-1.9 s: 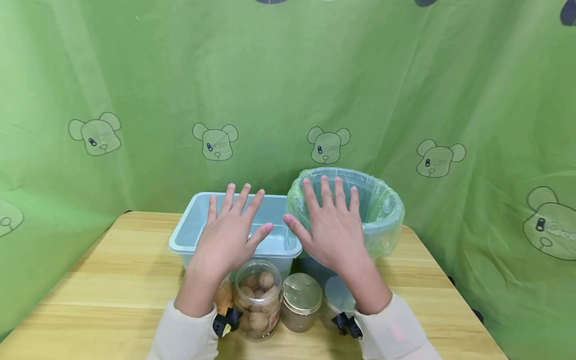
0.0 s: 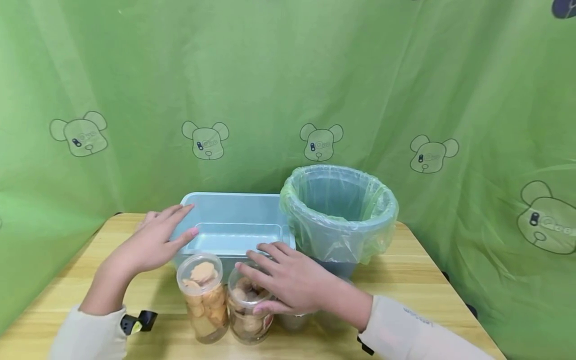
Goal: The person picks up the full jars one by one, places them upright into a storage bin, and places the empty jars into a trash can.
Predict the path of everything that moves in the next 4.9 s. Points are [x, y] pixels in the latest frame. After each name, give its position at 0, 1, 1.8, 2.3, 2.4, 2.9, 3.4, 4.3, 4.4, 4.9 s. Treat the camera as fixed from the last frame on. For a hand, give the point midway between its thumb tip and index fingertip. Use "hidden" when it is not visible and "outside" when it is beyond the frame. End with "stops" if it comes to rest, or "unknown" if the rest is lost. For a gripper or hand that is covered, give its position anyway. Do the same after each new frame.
clear jar of walnuts: [249, 307] [249, 307] [249, 308] [251, 311] [250, 311] [250, 301] [248, 274] [234, 208] [235, 205] [237, 211]
left hand: [212, 215] [187, 222] [183, 233] stops
right hand: [261, 285] [248, 295] [248, 295] [249, 298] [250, 299] [251, 285] [250, 257] [231, 188] [231, 185] [232, 191]

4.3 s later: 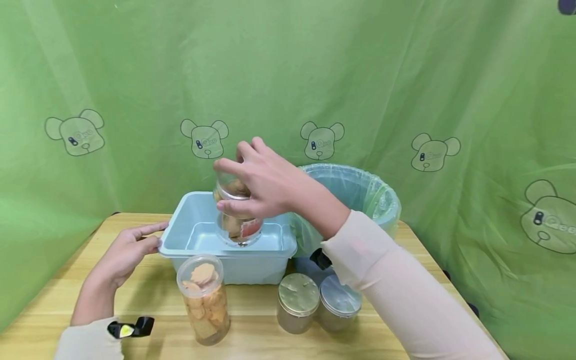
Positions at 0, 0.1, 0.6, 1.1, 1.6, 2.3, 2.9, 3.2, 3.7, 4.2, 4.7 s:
clear jar of walnuts: [239, 211] [239, 208] [240, 213] [241, 230] [242, 237] [242, 242] [242, 235] stops
right hand: [232, 188] [232, 185] [233, 191] [238, 209] [243, 222] [245, 224] [244, 220] [238, 223] [232, 234] [213, 256] [203, 281]

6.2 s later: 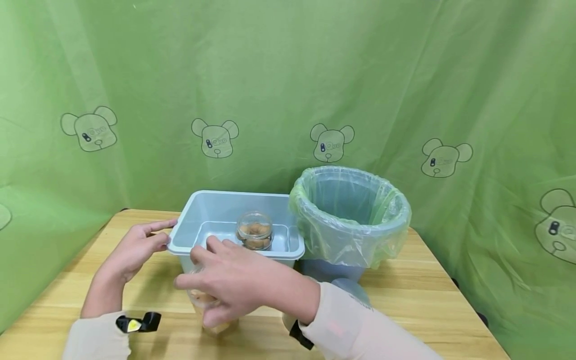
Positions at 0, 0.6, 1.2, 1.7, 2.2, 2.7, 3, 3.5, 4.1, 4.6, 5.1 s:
tall clear jar of orange crackers: [210, 301] [209, 298] [202, 285] [196, 268] [204, 227] [207, 206] [207, 204] [215, 220] [217, 229] stops
right hand: [213, 297] [213, 292] [203, 280] [192, 257] [200, 212] [204, 194] [207, 197] [215, 210] [216, 222] [217, 217] [217, 216]

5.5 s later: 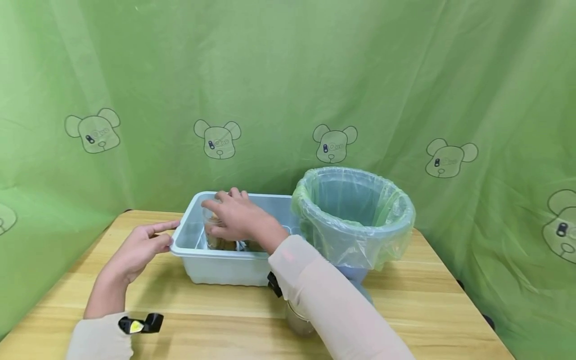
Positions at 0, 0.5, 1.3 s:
right hand: [220, 216] [229, 202] [255, 188]

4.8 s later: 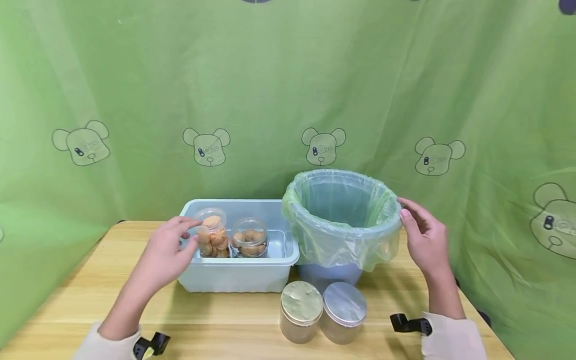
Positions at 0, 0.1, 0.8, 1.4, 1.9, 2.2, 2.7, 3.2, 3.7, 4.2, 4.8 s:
empty clear jar with gold lid: [301, 312] [301, 312] [301, 312] [301, 312] [301, 312] [303, 313] [303, 315] [307, 316] [308, 304] [299, 278] [284, 215]
left hand: [216, 228] [228, 230] [290, 269] [319, 302] [330, 306] [329, 310] [326, 313] [332, 311] [334, 296] [325, 274] [311, 210]

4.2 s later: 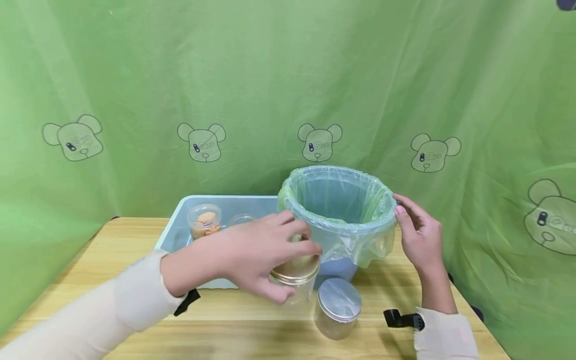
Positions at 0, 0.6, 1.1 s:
empty clear jar with gold lid: [293, 274] [278, 211] [295, 166]
left hand: [319, 270] [305, 206] [321, 165]

